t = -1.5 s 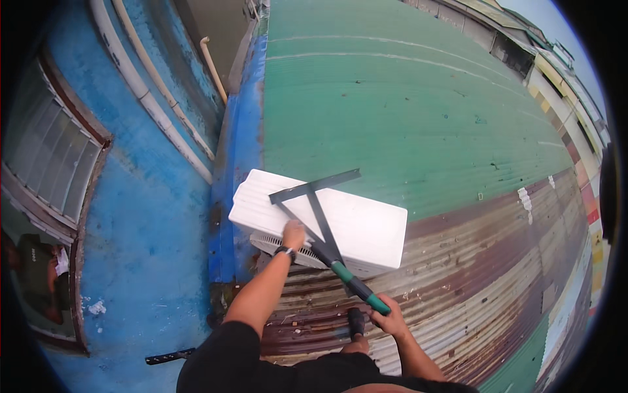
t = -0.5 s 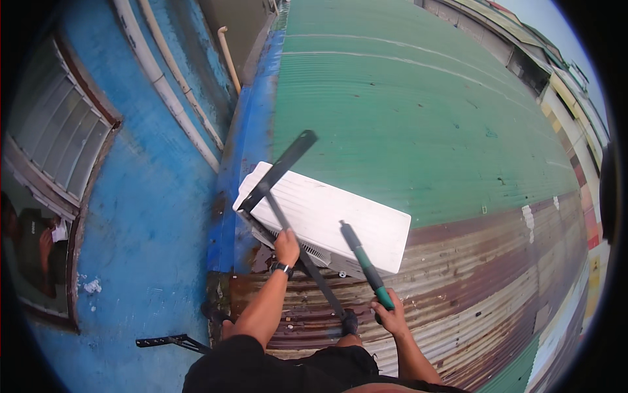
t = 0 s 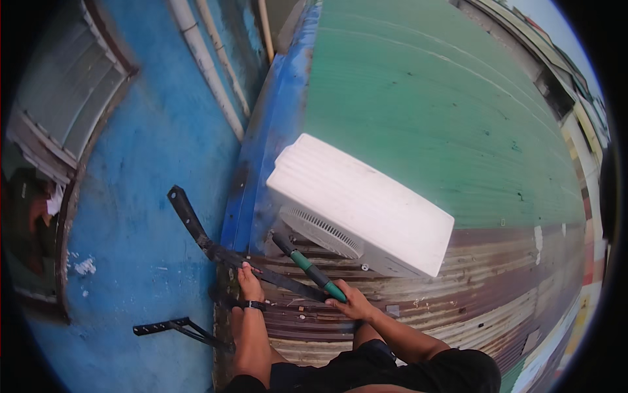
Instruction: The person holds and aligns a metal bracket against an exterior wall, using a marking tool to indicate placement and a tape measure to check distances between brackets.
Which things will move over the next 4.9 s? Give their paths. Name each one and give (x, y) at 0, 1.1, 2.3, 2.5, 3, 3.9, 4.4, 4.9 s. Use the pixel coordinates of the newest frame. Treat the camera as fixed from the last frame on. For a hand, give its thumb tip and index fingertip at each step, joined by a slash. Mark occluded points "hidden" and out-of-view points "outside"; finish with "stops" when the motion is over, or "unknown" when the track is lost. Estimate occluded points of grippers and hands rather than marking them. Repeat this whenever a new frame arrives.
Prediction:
black metal L-shaped bracket: (234, 259) (226, 265) (209, 245) (206, 240) (204, 237) (200, 239) (200, 239) (200, 233)
green and black marking tool: (309, 268) (289, 258) (260, 243) (260, 237) (257, 228) stops
left hand: (242, 264)/(248, 266) (236, 266)/(239, 268) (186, 238)/(195, 237) (185, 233)/(194, 232) (183, 232)/(193, 230) (233, 251)/(241, 253) (221, 250)/(233, 252) (205, 233)/(210, 234)
right hand: (326, 303)/(329, 286) (301, 276)/(305, 270) (273, 262)/(273, 255) (271, 256)/(272, 248) (270, 247)/(270, 239) (268, 239)/(268, 233) stops

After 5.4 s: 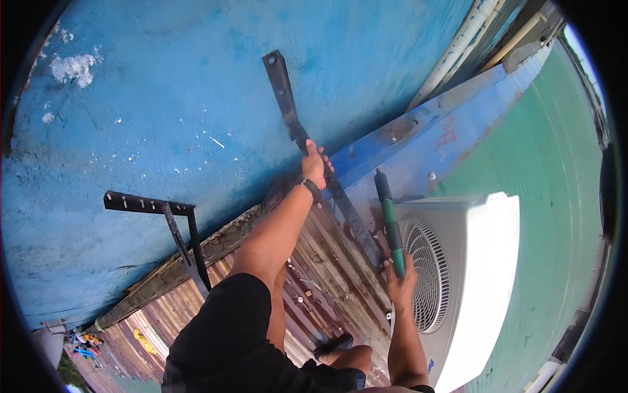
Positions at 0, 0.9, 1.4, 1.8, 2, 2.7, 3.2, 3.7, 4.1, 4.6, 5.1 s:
black metal L-shaped bracket: (312, 152) (301, 132) (302, 129) (298, 121) (287, 116) (292, 122) (307, 141) (303, 141) (318, 151) (496, 217) (499, 243)
green and black marking tool: (391, 222) (320, 132) (320, 130) (318, 124) (298, 121) (310, 119) (358, 172) (366, 204) (370, 229) (472, 350) (472, 377)
left hand: (308, 139)/(324, 150) (314, 144)/(332, 154) (316, 145)/(332, 157) (314, 145)/(333, 158) (313, 142)/(333, 155) (313, 142)/(337, 149) (313, 141)/(329, 150) (309, 140)/(325, 149) (312, 153)/(328, 162) (467, 229)/(456, 228) (472, 241)/(460, 232)
right hand: (389, 263)/(397, 255) (331, 170)/(336, 159) (329, 169)/(335, 161) (320, 162)/(326, 151) (309, 155)/(312, 146) (319, 156)/(324, 146) (366, 218)/(373, 207) (372, 249)/(379, 242) (372, 280)/(380, 270) (442, 384)/(450, 381) outside

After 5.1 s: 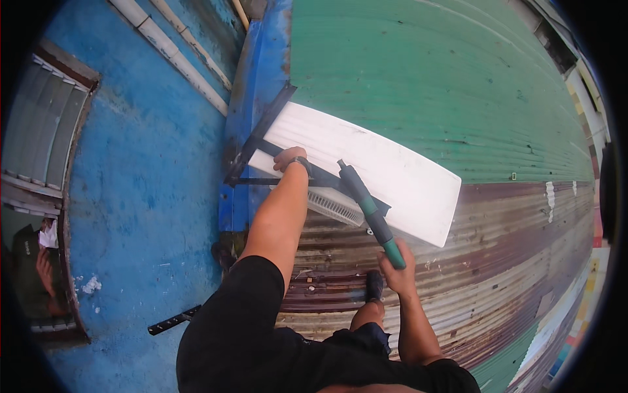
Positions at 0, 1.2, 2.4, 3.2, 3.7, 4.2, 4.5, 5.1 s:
black metal L-shaped bracket: (267, 149) (264, 153) (199, 226) (186, 225) (188, 224) (178, 227) stops
green and black marking tool: (371, 212) (320, 208) (301, 202) (247, 215) (249, 214) (202, 223) (182, 223) (196, 222)
left hand: (293, 154)/(281, 162) (274, 126)/(288, 137) (214, 218)/(223, 216) (193, 226)/(199, 224) (192, 227)/(198, 224) (194, 226)/(201, 223) (199, 226)/(206, 222) (191, 230)/(197, 225)
right hand: (380, 256)/(385, 248) (337, 247)/(343, 235) (332, 241)/(334, 235) (268, 236)/(266, 227) (270, 234)/(268, 226) (225, 232)/(221, 225) (203, 231)/(199, 224) (224, 229)/(215, 221)

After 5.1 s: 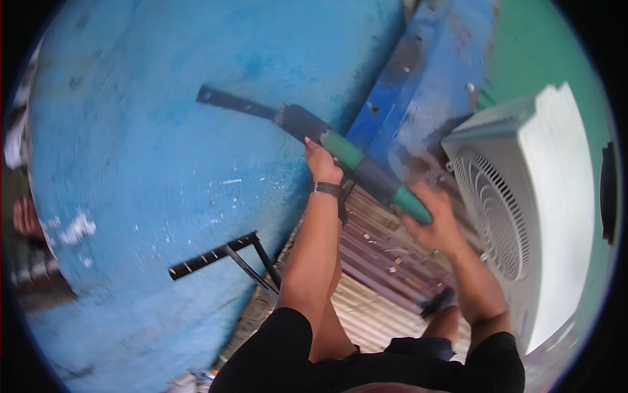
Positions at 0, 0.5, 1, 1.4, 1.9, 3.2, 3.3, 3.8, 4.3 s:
black metal L-shaped bracket: (294, 130) (322, 135) (294, 121) (288, 120) (287, 120) (328, 146) stops
green and black marking tool: (353, 160) (415, 191) (308, 137) (292, 130) (285, 124) (418, 310) (409, 329) (454, 357) outside
left hand: (307, 137)/(320, 134) (305, 136)/(319, 136) (320, 135)/(331, 134) (328, 134)/(340, 137) (324, 132)/(338, 133) (359, 237)/(382, 237) (356, 247)/(369, 250) (409, 265)/(414, 278) (286, 303)/(287, 290)
right hand: (407, 214)/(403, 192) (444, 244)/(446, 228) (352, 181)/(347, 166) (334, 168)/(330, 151) (313, 158)/(310, 145) (435, 351)/(444, 339) (425, 376)/(434, 363) outside outside

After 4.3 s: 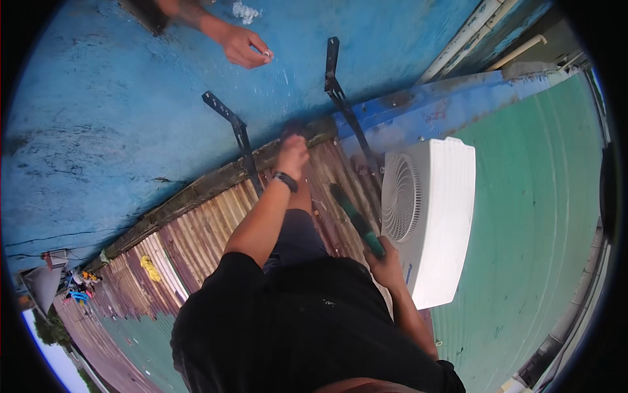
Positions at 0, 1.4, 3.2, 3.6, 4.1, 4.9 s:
green and black marking tool: (357, 220) (444, 250) outside outside outside outside
left hand: (309, 142)/(309, 140) (300, 168)/(303, 168) (274, 162)/(279, 161) (274, 160)/(279, 159) (266, 146)/(271, 146) (53, 155)/(22, 139)
right hand: (371, 253)/(378, 244) (432, 267)/(433, 271) outside outside outside unknown

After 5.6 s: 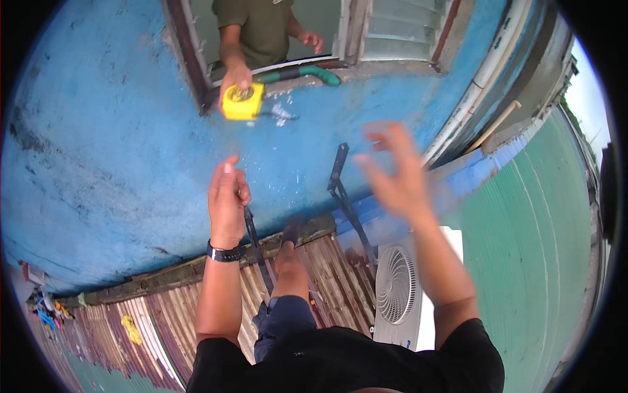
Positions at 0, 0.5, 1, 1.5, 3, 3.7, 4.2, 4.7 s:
yellow tape measure: (242, 101) (242, 101) (242, 101) (347, 296) (391, 308) (385, 303) (369, 224) (357, 203)
left hand: (227, 167)/(234, 159) (234, 136)/(244, 143) (260, 162)/(270, 174) (323, 289)/(326, 296) (367, 300)/(365, 291) (351, 273)/(347, 274) (250, 252)/(250, 254) (255, 248)/(255, 251)
right hand: (361, 163)/(370, 133) (276, 223)/(284, 189) (294, 218)/(320, 180) (341, 298)/(344, 281) (359, 311)/(388, 290) (367, 307)/(377, 290) (383, 237)/(373, 229) (368, 214)/(359, 209)

